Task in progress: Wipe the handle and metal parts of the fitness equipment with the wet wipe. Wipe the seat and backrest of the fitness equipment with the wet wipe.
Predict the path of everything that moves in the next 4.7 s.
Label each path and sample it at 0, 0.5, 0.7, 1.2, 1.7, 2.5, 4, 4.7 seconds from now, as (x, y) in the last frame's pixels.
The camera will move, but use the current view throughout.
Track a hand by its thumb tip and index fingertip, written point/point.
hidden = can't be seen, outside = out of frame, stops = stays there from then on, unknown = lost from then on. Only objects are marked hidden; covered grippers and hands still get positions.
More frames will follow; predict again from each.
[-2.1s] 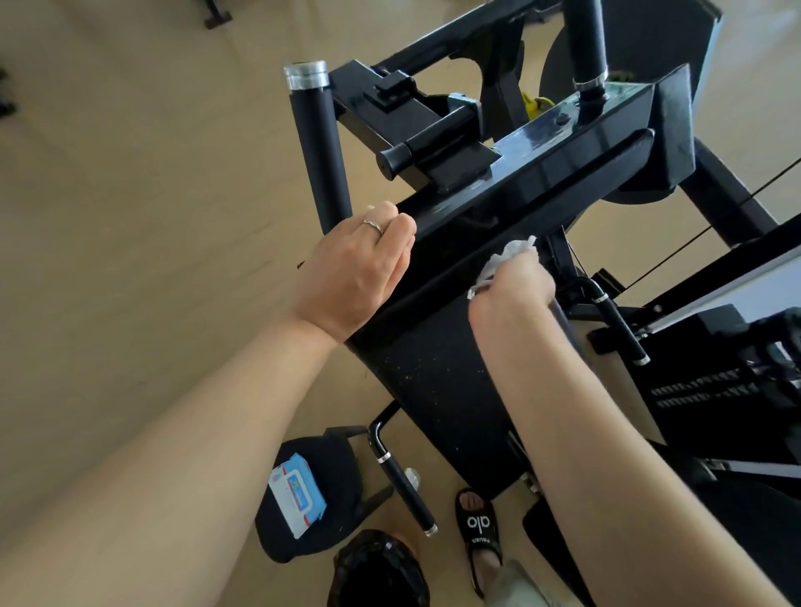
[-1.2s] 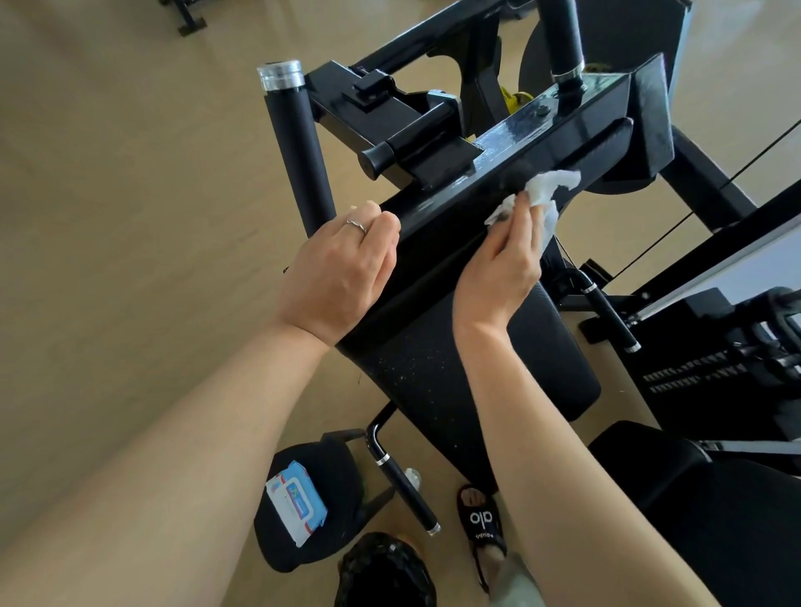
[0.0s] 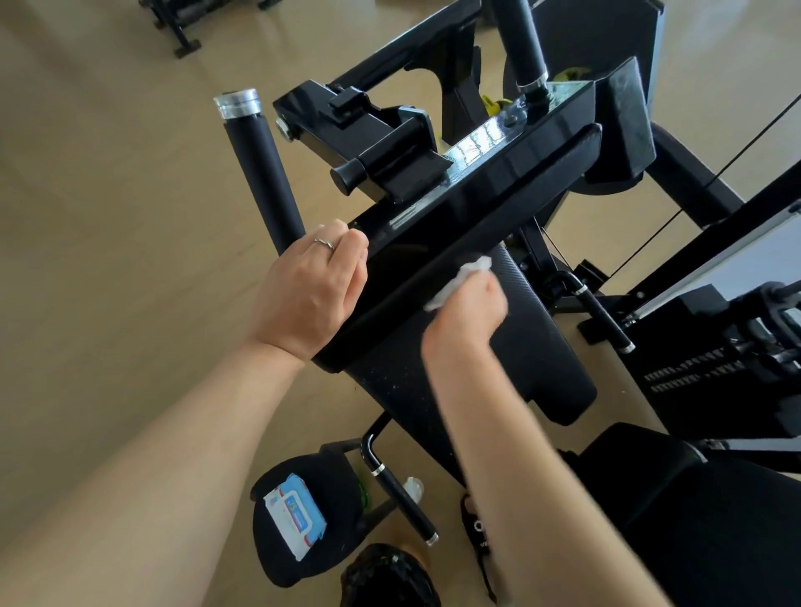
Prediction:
white wet wipe: (458, 280) (404, 323) (439, 299) (360, 362) (373, 382) outside outside outside
left hand: (353, 240)/(347, 255) (350, 241)/(344, 257) (351, 240)/(344, 257) (349, 242)/(342, 255) (355, 243)/(345, 249) outside outside outside
right hand: (477, 272)/(460, 282) (381, 293)/(376, 296) (436, 274)/(449, 282) (353, 333)/(342, 332) (387, 385)/(372, 380) outside outside outside

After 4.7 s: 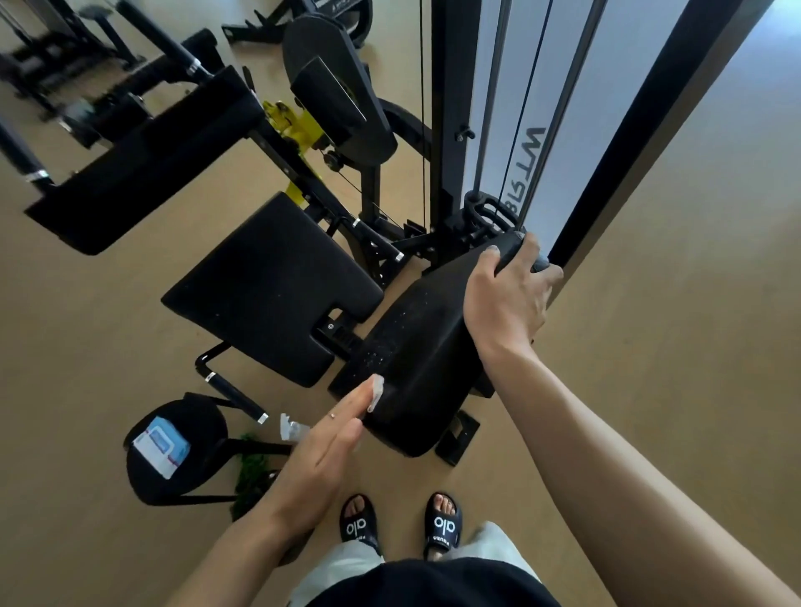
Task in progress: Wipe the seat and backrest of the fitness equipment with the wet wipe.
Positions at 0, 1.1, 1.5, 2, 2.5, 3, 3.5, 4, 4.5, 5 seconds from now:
white wet wipe: (376, 392) (453, 308) (455, 295) (469, 273) (490, 253) (429, 313) (349, 427) (378, 383) (474, 271) (478, 261)
left hand: (360, 419)/(376, 377) (436, 325)/(453, 293) (459, 296)/(466, 286) (461, 279)/(473, 274) (480, 256)/(489, 253) (426, 316)/(432, 314) (347, 424)/(357, 413) (368, 387)/(386, 377) (471, 267)/(486, 260) (475, 257)/(486, 249)
right hand: (499, 248)/(530, 232) (525, 252)/(533, 235) (534, 255)/(529, 237) (533, 253)/(529, 237) (532, 247)/(528, 234) (519, 244)/(528, 238) (505, 252)/(531, 238) (506, 254)/(529, 237) (518, 248)/(529, 237) (516, 244)/(526, 234)

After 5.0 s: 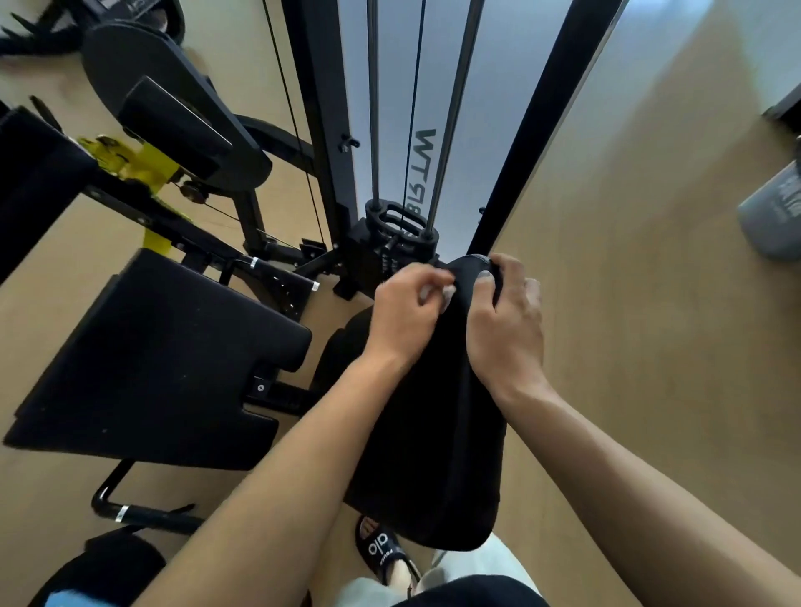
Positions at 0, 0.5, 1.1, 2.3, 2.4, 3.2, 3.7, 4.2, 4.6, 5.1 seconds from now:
white wet wipe: (444, 294) (342, 428) (340, 466) (409, 547) (408, 546) (375, 475) (436, 325) (362, 379) (342, 391) (321, 436)
left hand: (441, 291)/(449, 280) (341, 426)/(354, 417) (338, 464)/(352, 448) (403, 543)/(407, 536) (406, 544)/(407, 534) (373, 476)/(380, 458) (431, 326)/(438, 314) (362, 354)/(359, 346) (290, 390)/(309, 384) (293, 470)/(308, 470)
right hand: (490, 273)/(490, 257) (478, 276)/(490, 256) (466, 295)/(490, 258) (356, 441)/(365, 441) (359, 444)/(380, 442) (378, 321)/(370, 318) (399, 274)/(396, 285) (372, 375)/(361, 375) (355, 408)/(371, 401) (343, 425)/(361, 430)

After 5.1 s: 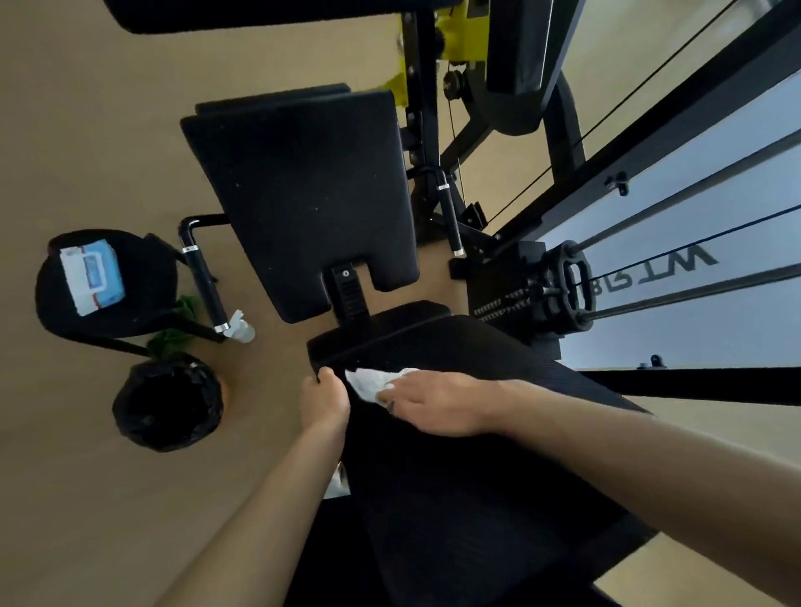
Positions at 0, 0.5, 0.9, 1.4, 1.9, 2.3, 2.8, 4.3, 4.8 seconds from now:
white wet wipe: (373, 384) (455, 338) (378, 346) (325, 365) (394, 332) (391, 332) (476, 315) (512, 324) (420, 313)
left hand: (320, 372)/(324, 380) (312, 376)/(325, 389) (306, 374)/(326, 389) (303, 371)/(332, 383) (313, 363)/(326, 387) (316, 363)/(319, 390) (397, 346)/(372, 345) (463, 366)/(442, 350) (338, 386)/(340, 398)
right hand: (398, 400)/(401, 415) (460, 349)/(476, 368) (390, 349)/(386, 349) (337, 362)/(340, 374) (402, 330)/(408, 339) (405, 326)/(406, 333) (475, 324)/(482, 332) (512, 334)/(498, 346) (402, 326)/(412, 332)

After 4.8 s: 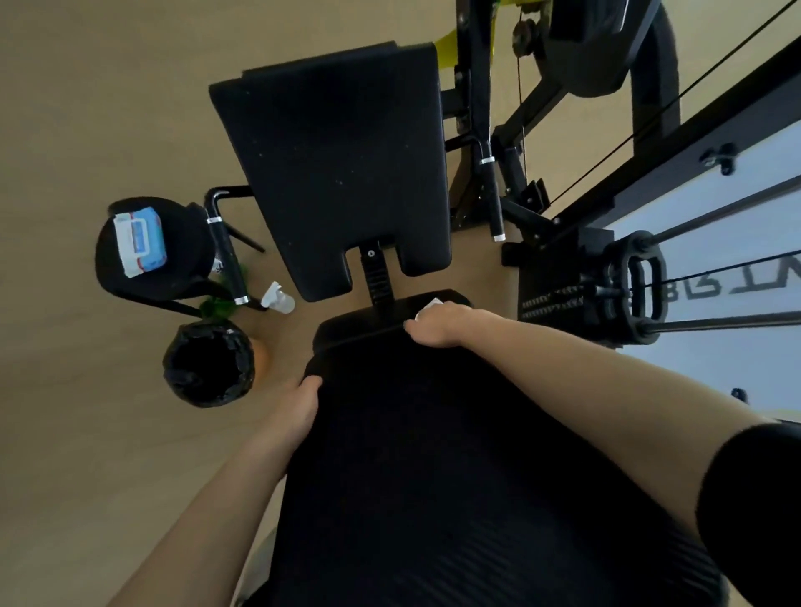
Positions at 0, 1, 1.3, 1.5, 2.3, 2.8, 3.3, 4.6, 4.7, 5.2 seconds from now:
white wet wipe: (431, 307) (462, 396) outside (278, 576) (208, 375) (214, 258) (210, 235) (238, 271) (244, 268) (227, 250)
left hand: (317, 379)/(323, 390) (296, 378)/(323, 386) (304, 395)/(325, 410) (308, 404)/(320, 408) (147, 340)/(139, 361) (127, 240)/(144, 257) (214, 194)/(233, 200) (209, 197)/(217, 212) (211, 198)/(217, 212) (206, 191)/(218, 211)
right hand: (405, 319)/(422, 326) (465, 432)/(462, 399) outside outside (198, 366)/(179, 363) (215, 257)/(229, 252) (193, 245)/(212, 234) (240, 274)/(241, 273) (244, 273)/(251, 268) (208, 252)/(213, 248)

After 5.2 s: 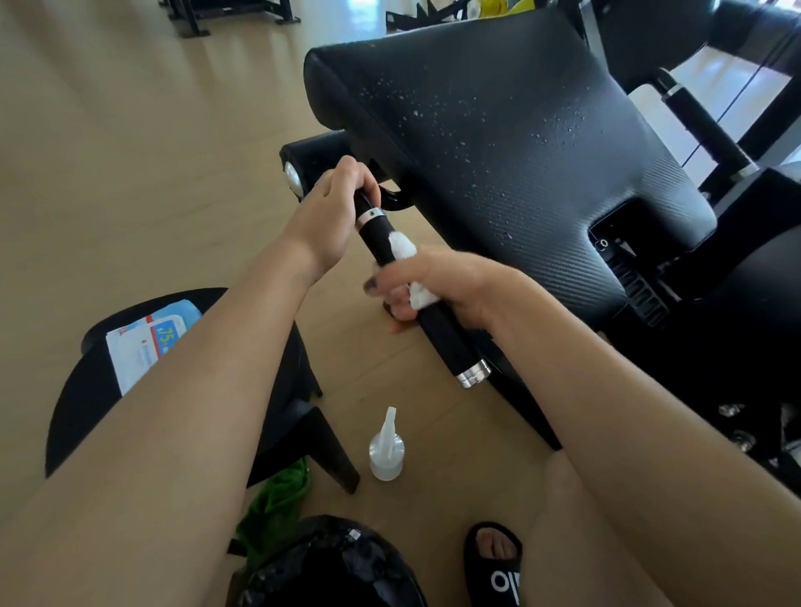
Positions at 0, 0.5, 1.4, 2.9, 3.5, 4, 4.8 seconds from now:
white wet wipe: (412, 273) (445, 349) (522, 250) (528, 249) (591, 256) (606, 320) (693, 254)
left hand: (353, 165)/(373, 209) (353, 169)/(371, 201) (458, 215)/(465, 223) (446, 217)/(453, 206) (443, 214)/(450, 209) (444, 219)/(451, 210) (708, 255)/(700, 230)
right hand: (367, 295)/(374, 286) (460, 363)/(454, 369) (498, 289)/(532, 232) (525, 276)/(528, 232) (595, 269)/(599, 247) (593, 316)/(599, 308) (717, 225)/(668, 217)

